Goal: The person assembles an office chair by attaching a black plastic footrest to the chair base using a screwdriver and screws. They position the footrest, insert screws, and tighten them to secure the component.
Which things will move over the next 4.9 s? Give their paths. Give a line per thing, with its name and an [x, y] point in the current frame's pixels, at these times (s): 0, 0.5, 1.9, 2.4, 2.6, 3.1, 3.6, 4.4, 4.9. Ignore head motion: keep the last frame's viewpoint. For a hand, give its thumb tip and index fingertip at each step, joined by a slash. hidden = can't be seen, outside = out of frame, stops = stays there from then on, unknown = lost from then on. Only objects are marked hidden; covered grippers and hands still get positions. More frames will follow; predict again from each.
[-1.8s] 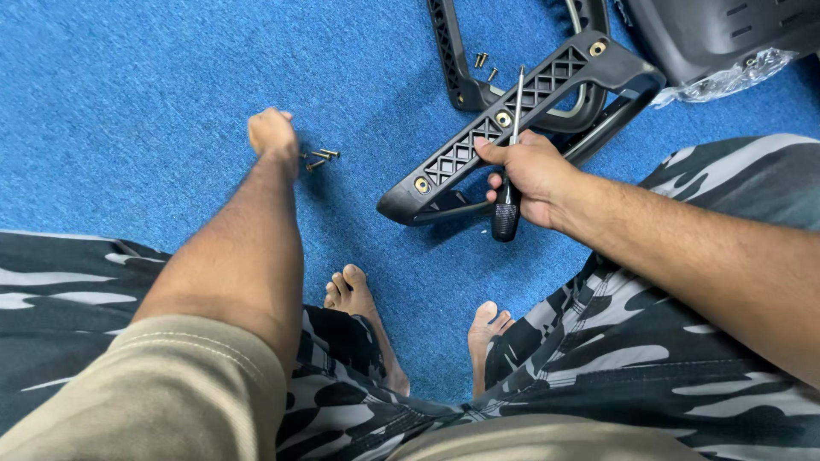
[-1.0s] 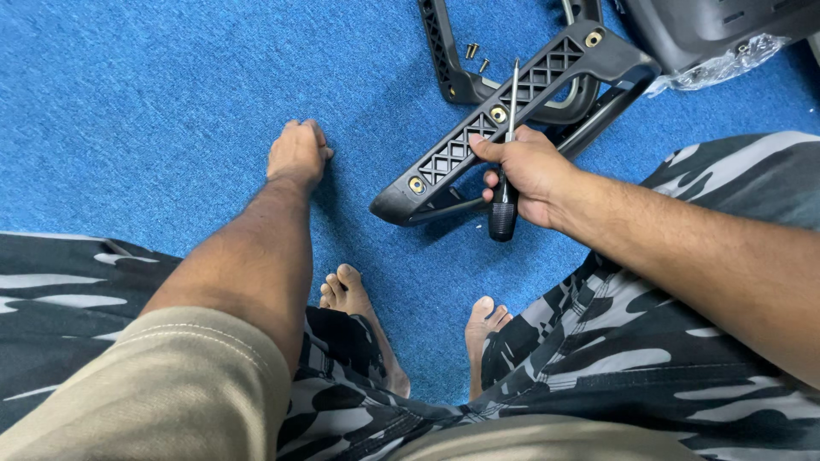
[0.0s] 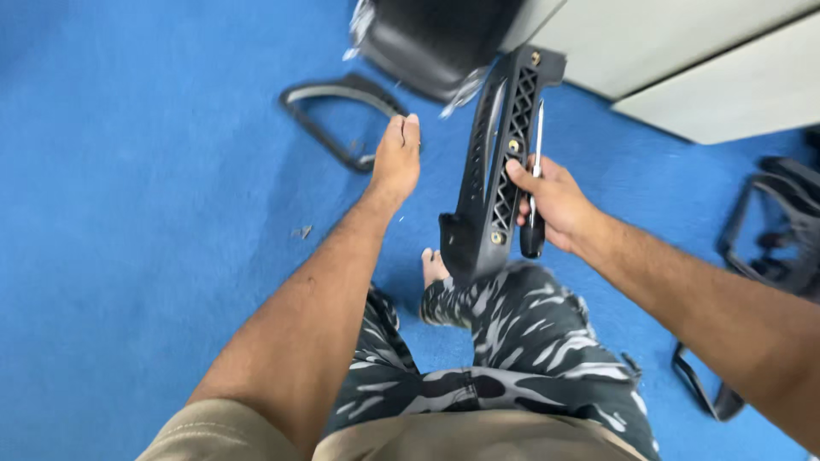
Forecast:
black plastic armrest (footrest) with lattice bar: [502, 160] [491, 183] [769, 47] [735, 56] [718, 80] [690, 48] [703, 31] [710, 39] [755, 84]
black-handled screwdriver: [534, 195] [525, 188] [767, 22] outside [723, 2] [713, 16] outside [732, 4] [801, 61]
left hand: [411, 120]/[413, 135] [445, 27]/[445, 55] outside outside outside outside outside outside outside
right hand: [508, 163]/[511, 174] [503, 160]/[502, 176] [727, 36]/[744, 58] [701, 8]/[720, 20] [688, 28]/[701, 32] [688, 29]/[705, 46] [690, 9]/[710, 26] [697, 20]/[715, 36] [762, 64]/[763, 79]

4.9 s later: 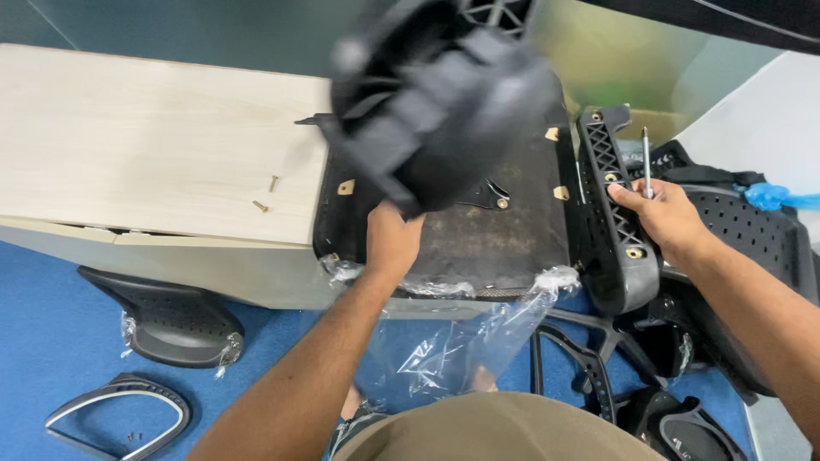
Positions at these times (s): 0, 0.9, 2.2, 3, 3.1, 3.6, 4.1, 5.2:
black plastic armrest (footrest) with lattice bar: [618, 211] [561, 225] [558, 222] [560, 229] [561, 229] [565, 229] stops
black-handled screwdriver: [647, 177] [584, 210] [577, 204] [597, 277] [600, 278] [594, 276] [593, 274] [614, 299]
single brass screw: hidden [452, 220] [336, 170] hidden hidden hidden hidden hidden
left hand: [428, 199]/[428, 201] [448, 215]/[444, 218] [341, 162]/[334, 164] [543, 236]/[536, 234] [544, 242]/[535, 243] [548, 240]/[538, 242] [552, 233]/[544, 232] [558, 309]/[548, 305]
right hand: [611, 189]/[622, 203] [561, 200]/[567, 226] [560, 198]/[563, 228] [573, 291]/[579, 295] [572, 294]/[580, 295] [569, 296]/[584, 297] [571, 295]/[582, 300] [583, 313]/[582, 297]

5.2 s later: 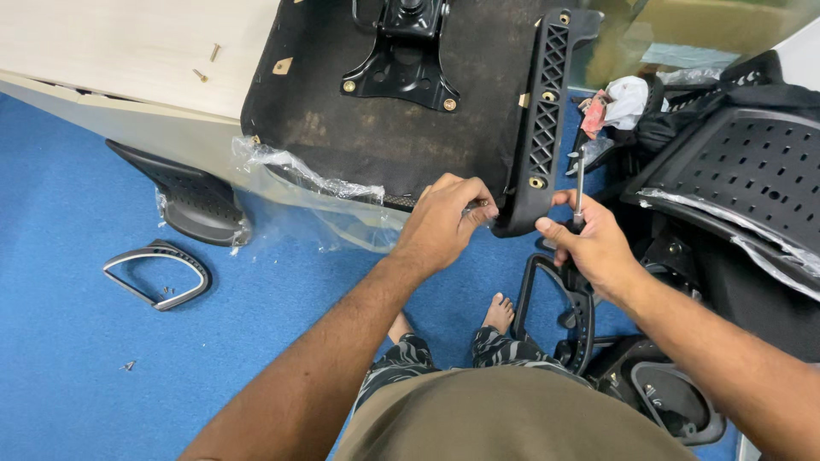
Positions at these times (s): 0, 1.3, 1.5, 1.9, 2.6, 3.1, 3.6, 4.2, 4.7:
black plastic armrest (footrest) with lattice bar: [543, 125] [531, 129] [527, 123] [526, 122] [544, 119] [535, 112] [517, 128] [528, 128] [526, 134]
black-handled screwdriver: [578, 211] [561, 181] [561, 174] [563, 163] outside outside outside outside [585, 1]
left hand: [495, 211]/[488, 207] [498, 200]/[489, 196] [499, 201]/[488, 200] [499, 190]/[492, 191] [532, 197]/[527, 190] [534, 173]/[533, 162] [512, 73]/[509, 78] [525, 19]/[517, 16] [536, 15]/[525, 7]
right hand: [539, 223]/[545, 208] [522, 187]/[553, 135] [521, 179]/[548, 128] [521, 171]/[543, 127] outside outside outside [573, 36]/outside [571, 57]/[566, 9]

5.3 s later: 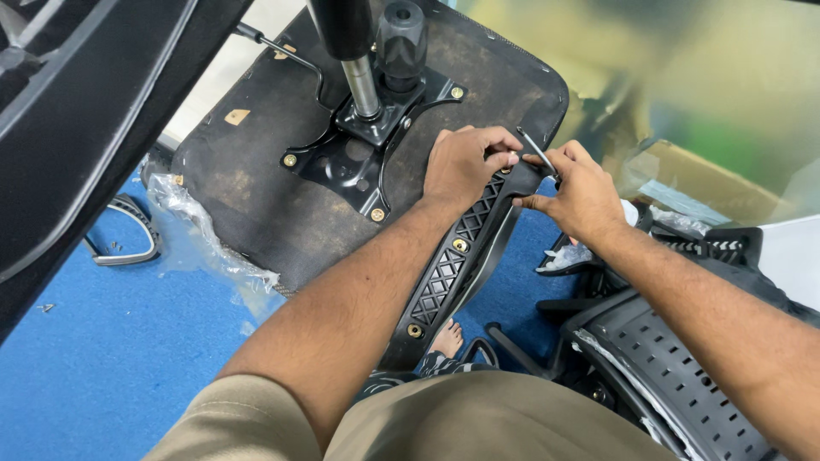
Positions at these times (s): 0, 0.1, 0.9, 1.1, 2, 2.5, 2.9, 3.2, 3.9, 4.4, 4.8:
black-handled screwdriver: [545, 159] [544, 159] [544, 156] [539, 154] [555, 128] [578, 95] [570, 104] [562, 106] [543, 112] [533, 114] [527, 123]
left hand: [514, 160]/[515, 151] [515, 162]/[514, 156] [513, 165]/[511, 158] [511, 164]/[510, 159] [501, 168]/[502, 157] [502, 171]/[500, 162] [503, 171]/[500, 164] [502, 170]/[499, 163] [503, 170]/[503, 160] stops
right hand: [517, 206]/[531, 159] [516, 206]/[530, 158] [517, 203]/[530, 153] [523, 201]/[531, 152] [580, 150]/[564, 121] [585, 69]/[614, 50] [572, 88]/[595, 63] [567, 92]/[589, 65] [526, 109]/[548, 52] [530, 96]/[563, 73] [517, 105]/[553, 90]

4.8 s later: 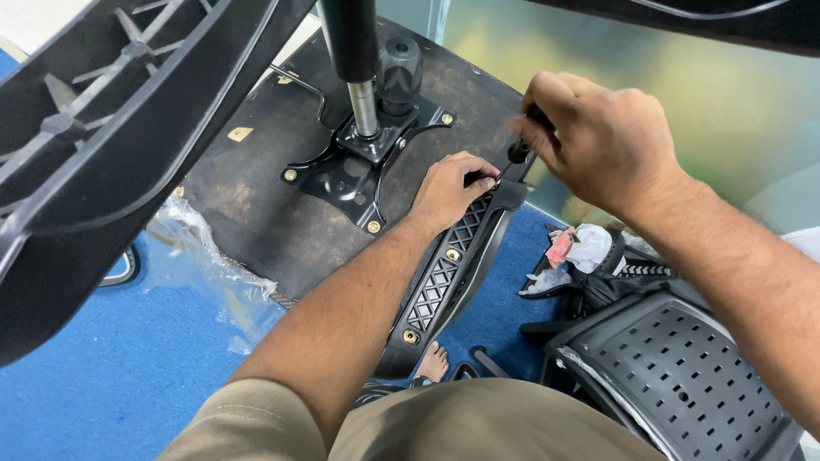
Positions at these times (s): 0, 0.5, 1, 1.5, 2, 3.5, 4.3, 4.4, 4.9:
black-handled screwdriver: [523, 143] [526, 145] [523, 147] [528, 150] [535, 156] [532, 157] [539, 153] [541, 158] [546, 162]
left hand: [493, 185]/[495, 176] [495, 186]/[496, 174] [492, 184]/[494, 175] [494, 188]/[496, 175] [496, 210]/[502, 171] [493, 222]/[493, 173] [494, 225]/[494, 174] [493, 227]/[493, 174] [493, 232]/[494, 176]
right hand: [515, 127]/[546, 115] [530, 128]/[569, 117] [527, 116]/[550, 109] [541, 124]/[560, 117] [545, 140]/[558, 120] [545, 130]/[573, 126] [564, 137]/[590, 133] [553, 134]/[580, 123] [557, 149]/[573, 133]

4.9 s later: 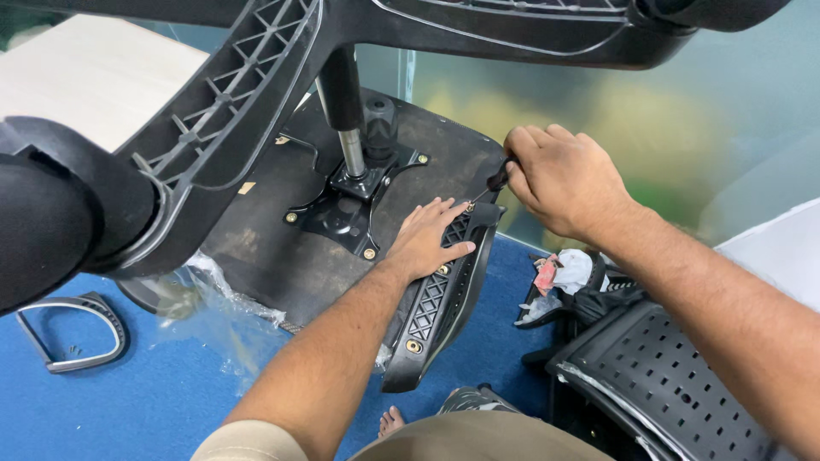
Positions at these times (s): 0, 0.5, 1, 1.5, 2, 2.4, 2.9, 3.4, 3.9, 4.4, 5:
right hand: [505, 167]/[516, 154] [507, 165]/[519, 156] [501, 164]/[522, 157] [502, 163]/[523, 152] [507, 161]/[518, 152] [511, 160]/[526, 147] [504, 161]/[516, 153] [506, 154]/[522, 146] stops

